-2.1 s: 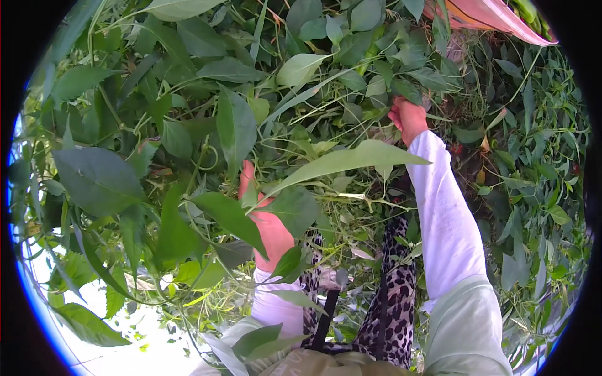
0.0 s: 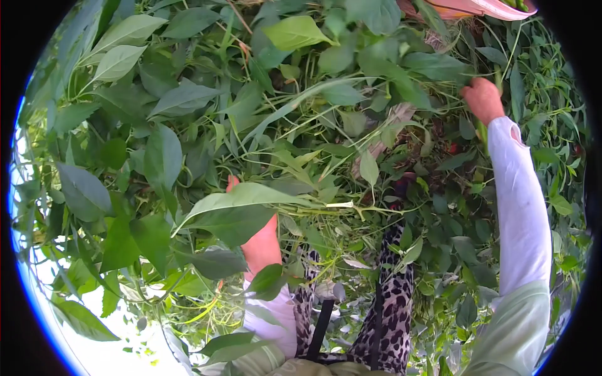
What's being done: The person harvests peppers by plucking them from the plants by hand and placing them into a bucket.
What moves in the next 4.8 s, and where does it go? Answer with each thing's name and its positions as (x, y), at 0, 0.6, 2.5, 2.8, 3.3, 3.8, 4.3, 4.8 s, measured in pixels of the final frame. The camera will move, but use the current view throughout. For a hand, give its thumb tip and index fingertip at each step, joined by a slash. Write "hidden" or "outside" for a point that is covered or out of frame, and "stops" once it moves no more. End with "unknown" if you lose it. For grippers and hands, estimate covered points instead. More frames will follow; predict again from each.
curved green pepper: hidden (327, 69) (378, 84) (368, 103) (405, 113) (437, 116) (402, 201) (468, 206)
left hand: (236, 185)/(238, 174) (222, 180)/(235, 168) (250, 199)/(243, 174) (255, 201)/(241, 179) (249, 201)/(240, 175) (243, 200)/(241, 176) (242, 189)/(240, 174) (237, 194)/(228, 180)
right hand: (465, 87)/(469, 87) (493, 118)/(479, 108) (399, 74)/(388, 55) (374, 63)/(379, 84) (404, 84)/(397, 81) (431, 90)/(426, 85) (397, 168)/(384, 149) (536, 157)/(521, 104)

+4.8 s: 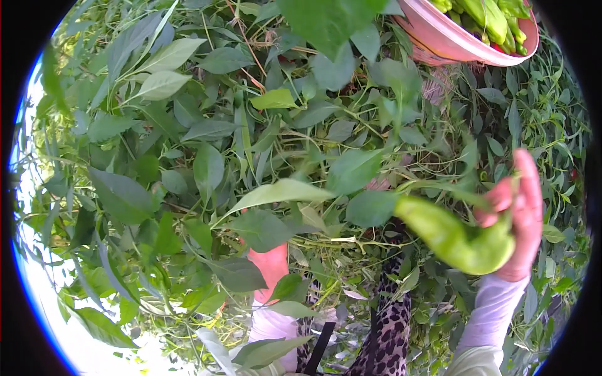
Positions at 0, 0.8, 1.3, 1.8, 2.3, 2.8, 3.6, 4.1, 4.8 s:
left hand: (254, 222)/(246, 208) (273, 236)/(255, 221) (280, 234)/(258, 222) (236, 222)/(240, 205) (235, 221)/(245, 209) (234, 216)/(245, 205) (261, 227)/(268, 210) unknown
right hand: (517, 198)/(510, 151) (408, 38)/(402, 9) (265, 191)/(250, 160) (332, 132)/(338, 120) (351, 136)/(344, 120) (352, 155)/(355, 153) (249, 240)/(270, 200) (368, 169)/(356, 158) (321, 218)/(323, 198)

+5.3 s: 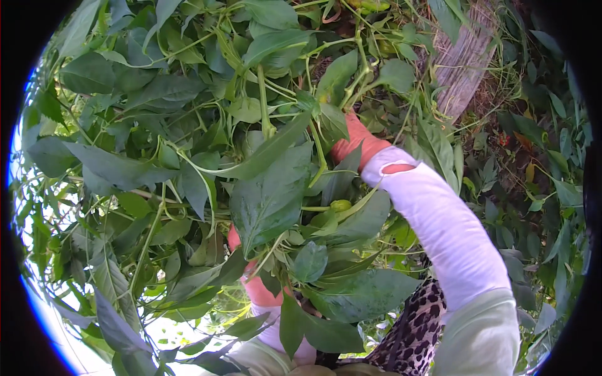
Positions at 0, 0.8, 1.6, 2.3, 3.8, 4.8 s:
broad light green pepper: hidden hidden (550, 315) outside outside outside
right hand: (311, 139)/(293, 117) (436, 117)/(424, 109) (560, 171)/(536, 178) outside unknown

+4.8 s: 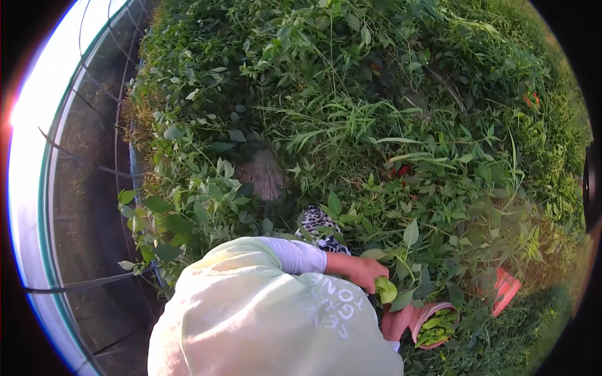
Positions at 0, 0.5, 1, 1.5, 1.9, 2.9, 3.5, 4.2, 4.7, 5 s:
broad light green pepper: (386, 290) (397, 268) (374, 250) (350, 231) (370, 229) (326, 329) (317, 349) (425, 353) (422, 340) (422, 340)
left hand: (369, 294)/(385, 279) (379, 275)/(405, 255) (411, 290)/(421, 280) (380, 231)/(373, 234) (394, 217)/(389, 227) (399, 242)/(394, 245) (400, 244)/(394, 245) (426, 304)/(422, 303) (429, 316)/(425, 314) (382, 328)/(382, 326)
right hand: (406, 299)/(405, 290) (428, 281)/(422, 269) (446, 279)/(441, 268) (476, 337)/(466, 345) (423, 269)/(436, 259) (325, 329)/(322, 326) (318, 352)/(315, 345) (424, 351)/(423, 353) (420, 334)/(421, 340) (340, 323)/(335, 325)

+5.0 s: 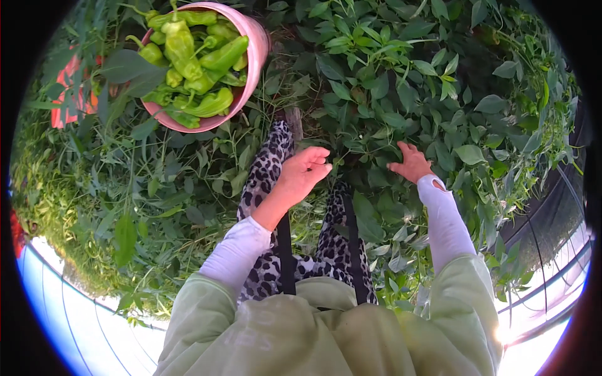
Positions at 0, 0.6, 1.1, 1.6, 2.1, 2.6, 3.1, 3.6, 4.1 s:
left hand: (328, 169)/(327, 155) (378, 194)/(371, 170) (361, 196)/(368, 184) (354, 198)/(354, 196) (355, 194)/(354, 189) (355, 194)/(354, 189) (353, 200)/(355, 188) (376, 178)/(382, 160) (378, 229)/(385, 212)
right hand: (390, 169)/(400, 144) (383, 232)/(379, 217) (419, 206)/(419, 198) (423, 221)/(433, 205) (415, 222)/(425, 206) (409, 240)/(415, 215) (392, 218)/(400, 195) (429, 245)/(431, 241) (359, 232)/(364, 226)

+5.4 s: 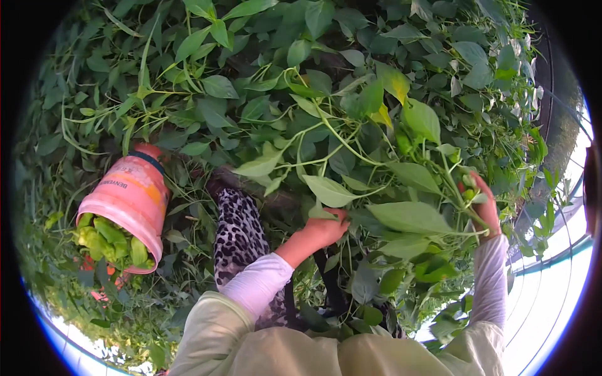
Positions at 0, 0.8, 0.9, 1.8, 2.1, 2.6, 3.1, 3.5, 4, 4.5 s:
long slender green pepper: hidden hidden (359, 141) (359, 141) (345, 94) (390, 54) (120, 238) (94, 232) (103, 226) (103, 226)
left hand: (338, 224)/(339, 216) (308, 176)/(294, 161) (314, 176)/(285, 155) (313, 188)/(318, 175) (310, 183)/(319, 186) (325, 193)/(327, 192) (322, 176)/(323, 181) (309, 188)/(314, 190) (306, 176)/(306, 177) (305, 176)/(296, 183)
right hand: (467, 185)/(462, 171) (367, 190)/(352, 173) (364, 197)/(347, 184) (289, 143)/(303, 117) (312, 122)/(301, 111) (361, 57)/(351, 55) (135, 254)/(112, 230) (105, 240)/(95, 237) (122, 149)/(109, 148) (214, 77)/(211, 77)

